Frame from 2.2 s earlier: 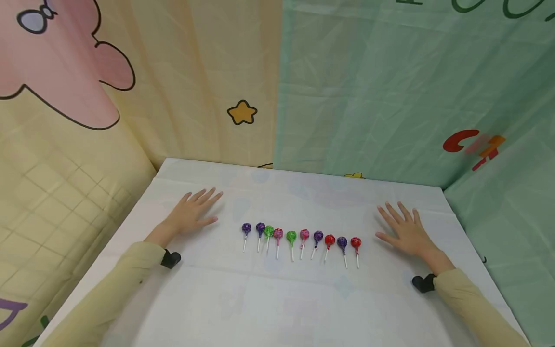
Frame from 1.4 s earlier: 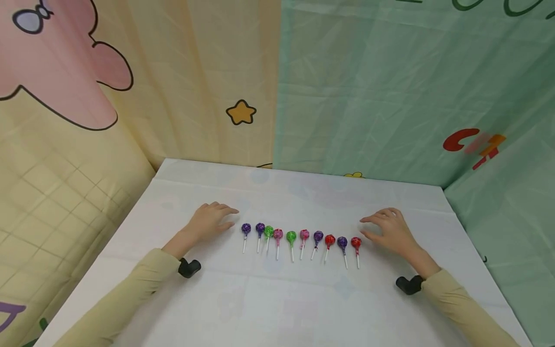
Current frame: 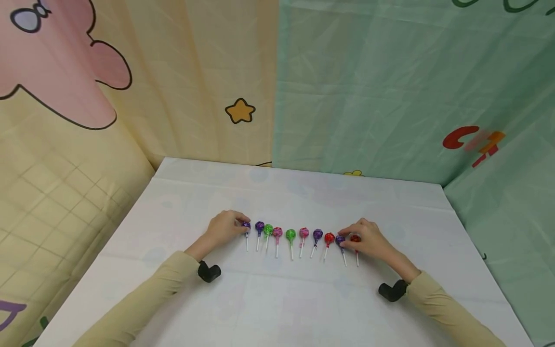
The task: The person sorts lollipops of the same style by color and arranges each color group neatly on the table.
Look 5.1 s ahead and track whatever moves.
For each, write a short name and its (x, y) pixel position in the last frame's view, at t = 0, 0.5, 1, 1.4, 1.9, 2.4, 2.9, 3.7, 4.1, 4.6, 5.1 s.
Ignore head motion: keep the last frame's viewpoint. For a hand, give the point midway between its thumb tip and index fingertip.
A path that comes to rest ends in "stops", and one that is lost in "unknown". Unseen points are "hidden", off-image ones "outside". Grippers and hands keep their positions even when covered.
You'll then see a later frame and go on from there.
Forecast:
purple lollipop: (246, 230) (246, 229) (247, 230) (247, 230) (246, 229) (244, 224) (248, 213) (263, 194) (270, 183) (275, 173) (281, 171)
purple lollipop: (341, 243) (341, 243) (341, 243) (340, 243) (340, 242) (341, 236) (338, 222) (318, 198) (308, 186) (298, 177) (293, 173)
left hand: (247, 226) (248, 227) (248, 227) (247, 227) (246, 226) (244, 221) (248, 210) (263, 191) (269, 179) (274, 169) (280, 169)
right hand: (339, 241) (339, 242) (338, 241) (338, 241) (337, 240) (338, 234) (335, 220) (316, 195) (306, 183) (296, 173) (291, 170)

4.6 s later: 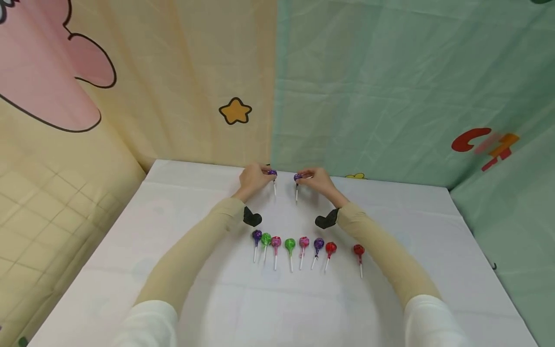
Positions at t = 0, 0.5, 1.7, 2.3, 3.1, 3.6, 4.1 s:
purple lollipop: (297, 181) (292, 176) (287, 176) stops
left hand: (272, 173) (278, 172) (279, 173) (279, 173) (271, 175) (265, 182) (259, 200)
right hand: (295, 177) (290, 173) (286, 174) (287, 175) (294, 175) (305, 180) (312, 198)

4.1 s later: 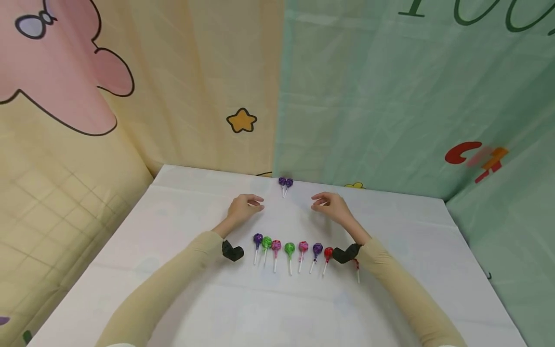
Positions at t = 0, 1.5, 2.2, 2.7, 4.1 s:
left hand: (261, 204) (258, 234) (260, 238) stops
right hand: (312, 203) (318, 244) stops

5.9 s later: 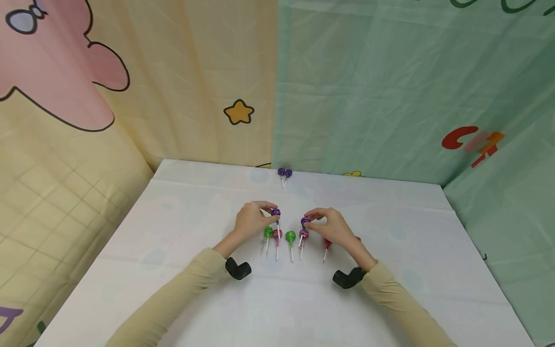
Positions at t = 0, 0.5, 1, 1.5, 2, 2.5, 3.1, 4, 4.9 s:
purple lollipop: (277, 216) (292, 211) (294, 194) (296, 182) (299, 176) (302, 174) (305, 176) stops
purple lollipop: (304, 226) (300, 217) (301, 200) (306, 187) (311, 180) stops
left hand: (276, 214) (292, 208) (294, 191) (294, 178) (299, 172) (301, 173) (305, 174) stops
right hand: (303, 221) (297, 215) (298, 197) (304, 184) (309, 176) stops

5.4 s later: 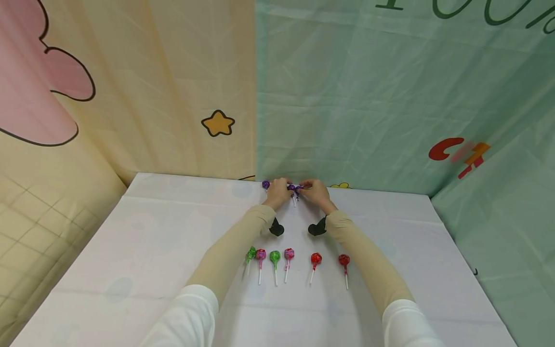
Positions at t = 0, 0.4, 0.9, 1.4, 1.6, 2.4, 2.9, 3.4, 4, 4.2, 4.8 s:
left hand: (292, 188) (292, 187) (289, 185) (279, 188) (272, 194) (262, 216) (257, 228) (258, 236) (262, 247) (262, 249) (262, 252)
right hand: (298, 188) (298, 188) (300, 188) (306, 194) (308, 200) (305, 222) (307, 233) (302, 242) (293, 248) (290, 250) (285, 252)

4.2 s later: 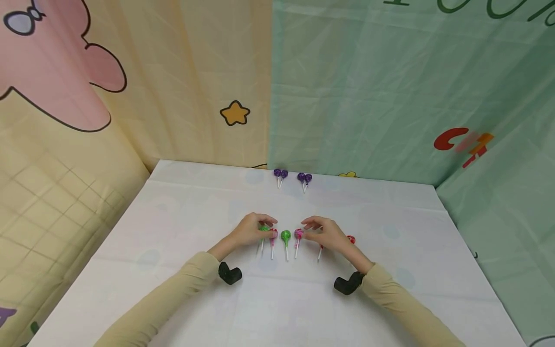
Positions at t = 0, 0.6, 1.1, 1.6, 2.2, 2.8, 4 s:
pink lollipop: (273, 237) (273, 236) (273, 236) (273, 235) (274, 235) (274, 234) (277, 226)

